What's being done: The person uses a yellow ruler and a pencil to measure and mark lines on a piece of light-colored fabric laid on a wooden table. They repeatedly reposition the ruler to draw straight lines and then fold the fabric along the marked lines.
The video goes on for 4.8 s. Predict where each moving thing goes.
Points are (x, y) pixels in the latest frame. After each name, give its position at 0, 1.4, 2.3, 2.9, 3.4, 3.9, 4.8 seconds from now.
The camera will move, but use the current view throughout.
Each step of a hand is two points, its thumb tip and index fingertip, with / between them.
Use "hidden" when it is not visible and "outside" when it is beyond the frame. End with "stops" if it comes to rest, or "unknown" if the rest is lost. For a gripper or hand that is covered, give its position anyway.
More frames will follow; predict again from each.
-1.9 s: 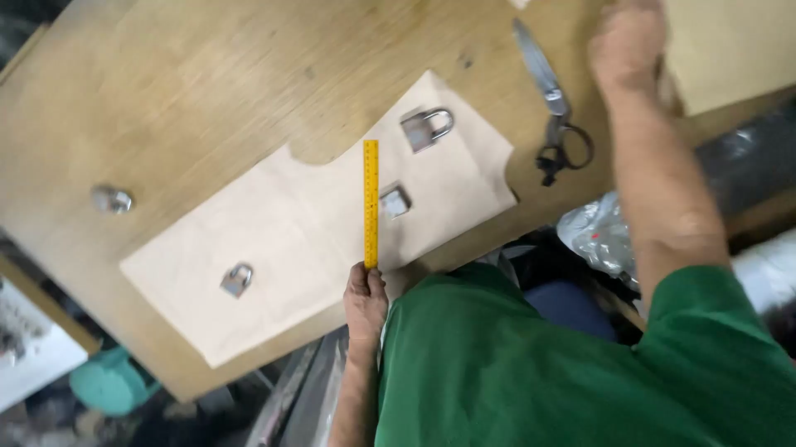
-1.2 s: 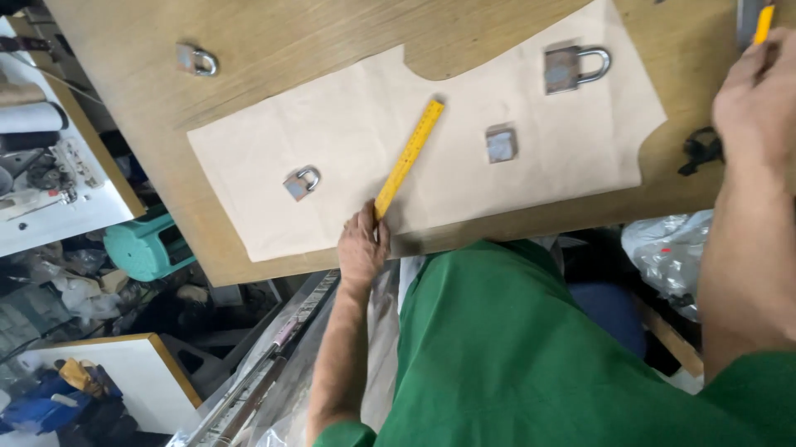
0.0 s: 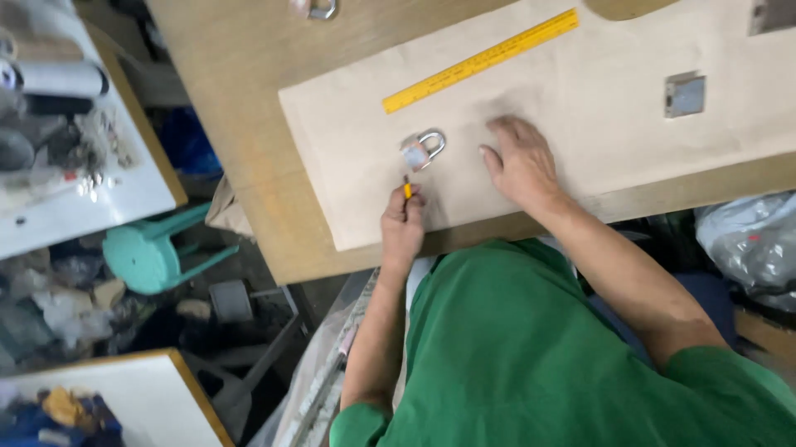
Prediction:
yellow ruler: (480, 61) (471, 34) (459, 36) (469, 29) (471, 30) (460, 35) (475, 34)
yellow pencil: (408, 190) (392, 100) (392, 99) (392, 95) (392, 97) (393, 99) (413, 45)
left hand: (412, 199)/(419, 189) (377, 101)/(387, 90) (381, 104)/(385, 89) (378, 98)/(386, 86) (378, 99)/(386, 88) (380, 105)/(386, 90) (399, 53)/(404, 41)
right hand: (484, 147)/(490, 122) (470, 51)/(550, 15) (469, 43)/(550, 15) (469, 42)/(552, 14) (469, 45)/(551, 14) (454, 45)/(548, 9) (453, 45)/(549, 7)

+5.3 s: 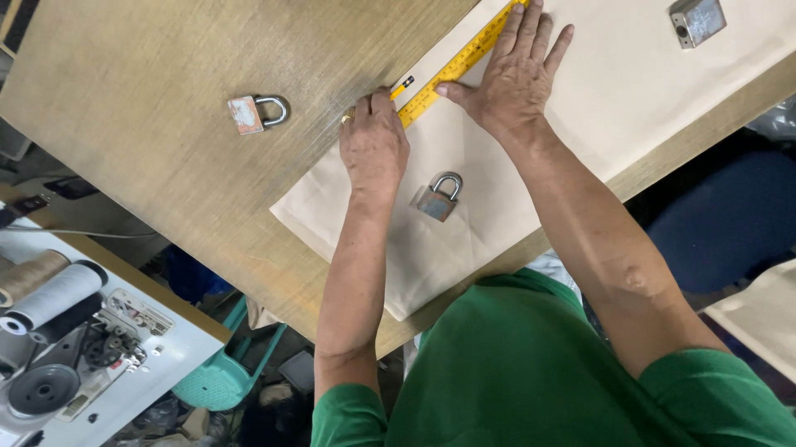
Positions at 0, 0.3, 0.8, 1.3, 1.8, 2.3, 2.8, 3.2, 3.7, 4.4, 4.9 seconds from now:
yellow ruler: (451, 73) (451, 76) (468, 63) (455, 78) (436, 95) (448, 83) (467, 63) (474, 56) (466, 68) (442, 89) (452, 81)
yellow pencil: (398, 91) (397, 89) (428, 82) (406, 70) (383, 81) (414, 58) outside outside outside (426, 59) (474, 20)
left hand: (386, 107)/(383, 95) (389, 107)/(388, 97) (419, 101)/(420, 87) (406, 86)/(407, 86) (385, 80)/(396, 90) (419, 67)/(416, 81) outside/(486, 5) outside outside (416, 66)/(421, 58) (457, 31)/(468, 22)
right hand: (433, 90)/(520, 4) (435, 91)/(521, 6) (436, 92)/outside (435, 95)/(505, 22) (439, 93)/(507, 18) (433, 94)/(512, 15) (438, 93)/(515, 16) (441, 95)/(519, 16) (436, 92)/(511, 21) (434, 97)/(510, 27) (433, 95)/(512, 16)

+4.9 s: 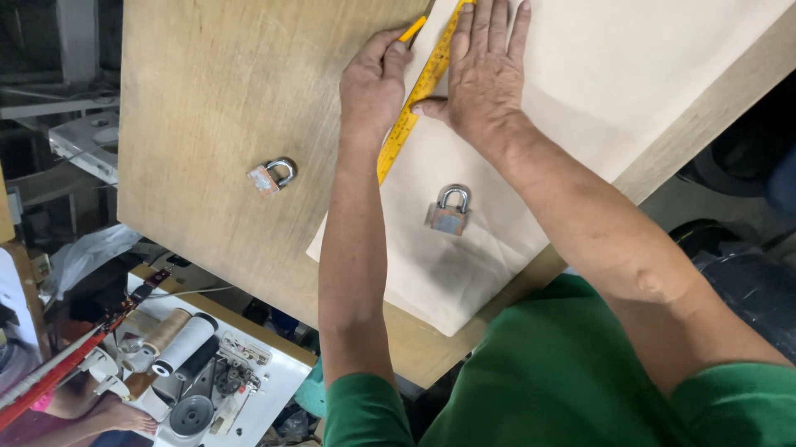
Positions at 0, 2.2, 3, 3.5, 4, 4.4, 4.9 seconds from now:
yellow ruler: (424, 89) hidden (352, 212) (348, 222) (353, 222) (353, 221) (351, 215)
yellow pencil: (412, 30) (341, 175) (327, 183) hidden hidden hidden (332, 188)
left hand: (395, 48)/(409, 32) (330, 183)/(345, 166) (314, 193)/(329, 175) (330, 191)/(331, 198) unknown

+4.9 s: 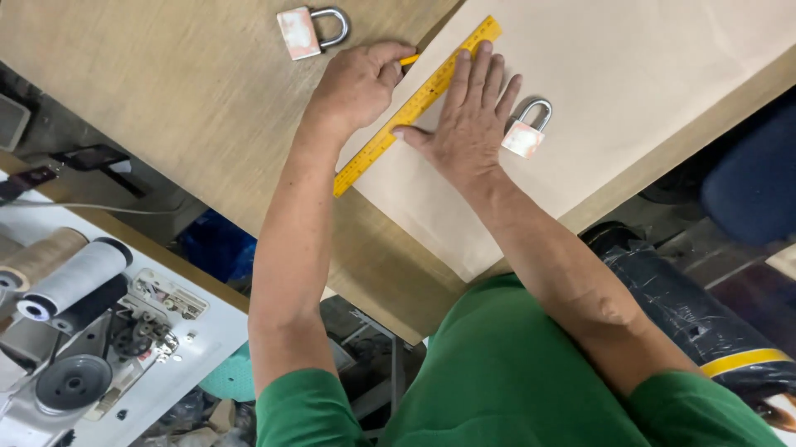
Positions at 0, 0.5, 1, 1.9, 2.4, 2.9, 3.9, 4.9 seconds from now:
yellow ruler: (414, 107) (417, 105) (404, 118) (399, 123) (400, 125) (421, 110) (429, 112) outside
yellow pencil: (407, 60) (419, 55) (396, 92) (324, 173) (317, 231) (363, 228) (429, 165) outside
left hand: (393, 63)/(414, 53) (407, 56)/(428, 46) (373, 94)/(409, 91) (291, 184)/(329, 176) (306, 237)/(315, 213) (362, 240)/(361, 228) (410, 190)/(410, 169) (568, 24)/(573, 3)
right hand: (388, 129)/(468, 53) (391, 130)/(468, 53) (396, 133)/(466, 52) (400, 127)/(455, 69) (397, 130)/(471, 48) (438, 101)/(479, 38) (547, 36)/outside outside

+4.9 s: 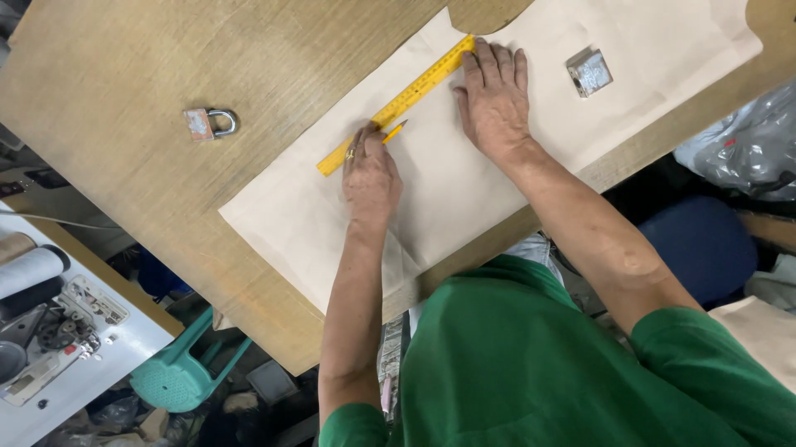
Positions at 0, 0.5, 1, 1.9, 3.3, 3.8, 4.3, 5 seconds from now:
yellow ruler: (398, 106) (395, 104) (389, 102) (389, 102) (394, 86) (392, 86) (380, 96) (381, 95)
yellow pencil: (392, 133) (322, 173) (308, 171) (274, 166) stops
light beige fabric piece: (488, 151) (488, 151) (494, 138) (488, 134) (479, 145) (482, 140) (477, 143) (472, 138)
left hand: (377, 154)/(380, 140) (313, 192)/(313, 177) (314, 140)/(301, 121) (350, 104)/(347, 118) (337, 109)/(337, 104) (330, 106)/(339, 98) (327, 104)/(341, 101) (325, 104)/(342, 106)
right hand: (456, 92)/(467, 54) (409, 97)/(439, 47) (414, 81)/(390, 48) (417, 73)/(394, 57) (380, 103)/(443, 49) stops

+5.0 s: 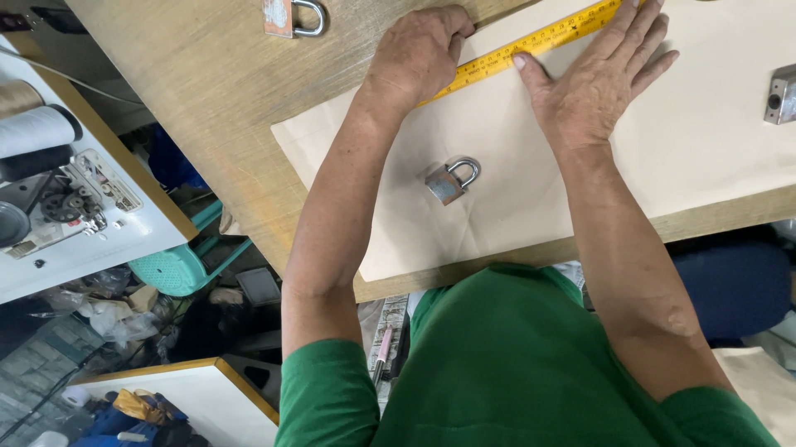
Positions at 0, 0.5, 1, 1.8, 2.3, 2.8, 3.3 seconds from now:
yellow ruler: (529, 46) (527, 46) (564, 28) (561, 30) (539, 51) (510, 62) (523, 61)
yellow pencil: (417, 128) (417, 128) (417, 128) (417, 128) (417, 128) (400, 128) (548, 35)
light beige fabric piece: (603, 130) (602, 130) (618, 127) (614, 130) (621, 136) (611, 144) (611, 144)
left hand: (451, 35)/(469, 44) (452, 35)/(467, 44) (487, 42)/(489, 34) (499, 42)/(511, 27) (504, 66)/(518, 49) (386, 148)/(378, 134) (448, 50)/(458, 37)
right hand: (508, 49)/(639, 4) (509, 49)/(639, 3) (510, 52)/outside (508, 54)/outside (521, 61)/outside (521, 60)/(617, 0) (515, 64)/(614, 4)

